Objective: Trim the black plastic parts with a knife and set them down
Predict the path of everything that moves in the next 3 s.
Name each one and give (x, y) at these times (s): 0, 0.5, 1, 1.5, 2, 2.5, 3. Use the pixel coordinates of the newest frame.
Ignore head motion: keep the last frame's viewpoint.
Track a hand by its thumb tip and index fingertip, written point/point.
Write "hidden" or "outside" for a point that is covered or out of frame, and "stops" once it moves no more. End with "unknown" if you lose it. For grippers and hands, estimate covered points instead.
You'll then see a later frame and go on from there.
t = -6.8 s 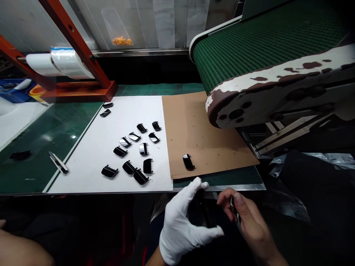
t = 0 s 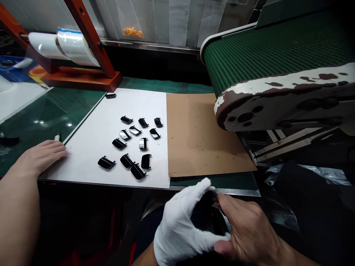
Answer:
black plastic part: (208, 212) (207, 208) (209, 211) (214, 218) (213, 212) (208, 208) (204, 202)
left hand: (235, 250)/(209, 181) (233, 235)/(209, 178) (234, 254)/(206, 179) (236, 261)/(210, 183) (233, 250)/(209, 180) (229, 240)/(206, 178) (224, 229)/(205, 175)
right hand: (221, 256)/(211, 204) (220, 244)/(217, 212) (219, 260)/(219, 210) outside/(220, 210) (221, 259)/(221, 213) (219, 248)/(222, 214) (214, 237)/(222, 215)

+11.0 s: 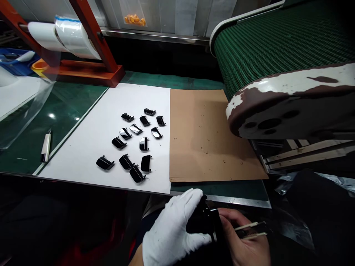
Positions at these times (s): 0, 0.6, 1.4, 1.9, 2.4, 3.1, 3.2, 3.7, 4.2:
utility knife: (247, 231) (244, 226) (241, 220) (274, 249) (274, 253) (261, 235) (261, 235) (270, 217) hidden
black plastic part: (199, 217) (202, 222) (204, 224) (206, 222) (206, 221) (206, 222) (206, 221) (210, 227) (242, 236)
black plastic part: (216, 225) (245, 215) (244, 216) (242, 246) (233, 244) (230, 223) (230, 223) (253, 225) (247, 203)
left hand: (214, 242)/(202, 193) (222, 260)/(199, 184) (222, 253)/(206, 192) (225, 255)/(206, 189) (223, 248)/(206, 188) (224, 252)/(206, 189) (223, 252)/(206, 190) (230, 262)/(206, 190) (258, 265)/(227, 193)

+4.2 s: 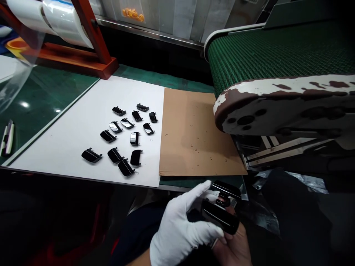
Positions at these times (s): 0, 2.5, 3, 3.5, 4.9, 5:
utility knife: hidden (260, 229) hidden hidden (219, 229) (218, 225)
black plastic part: (220, 216) (196, 219) (195, 225) (192, 225) (191, 247) (190, 245)
black plastic part: (226, 189) (233, 219) (228, 221) (218, 222) (212, 240) (210, 237)
left hand: (230, 234)/(210, 182) (210, 247)/(205, 210) (215, 251)/(206, 210) (198, 247)/(198, 203) (198, 265)/(195, 224) (198, 263)/(196, 224)
right hand: (226, 206)/(220, 210) (218, 217)/(216, 205) unknown

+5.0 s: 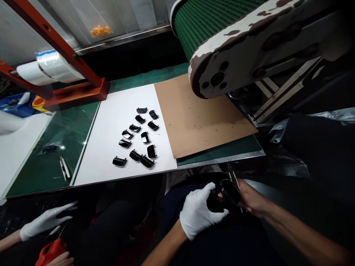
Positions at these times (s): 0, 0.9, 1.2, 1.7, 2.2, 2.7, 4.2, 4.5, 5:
utility knife: (234, 181) (226, 174) (224, 172) (249, 173) (266, 162) (264, 163) (328, 160) (249, 168) (217, 171)
black plastic part: (215, 202) (205, 184) (204, 189) (200, 186) (207, 195) (210, 197) (207, 179) (208, 176) (210, 184)
black plastic part: (231, 192) (221, 173) (212, 184) (218, 170) (233, 166) (229, 160) (321, 157) hidden hidden
left hand: (226, 213)/(217, 186) (223, 190)/(202, 164) (210, 197)/(204, 179) (204, 195)/(197, 172) (217, 206)/(208, 175) (220, 212)/(210, 179) (215, 189)/(210, 160) (225, 186)/(207, 150) (231, 196)/(217, 161)

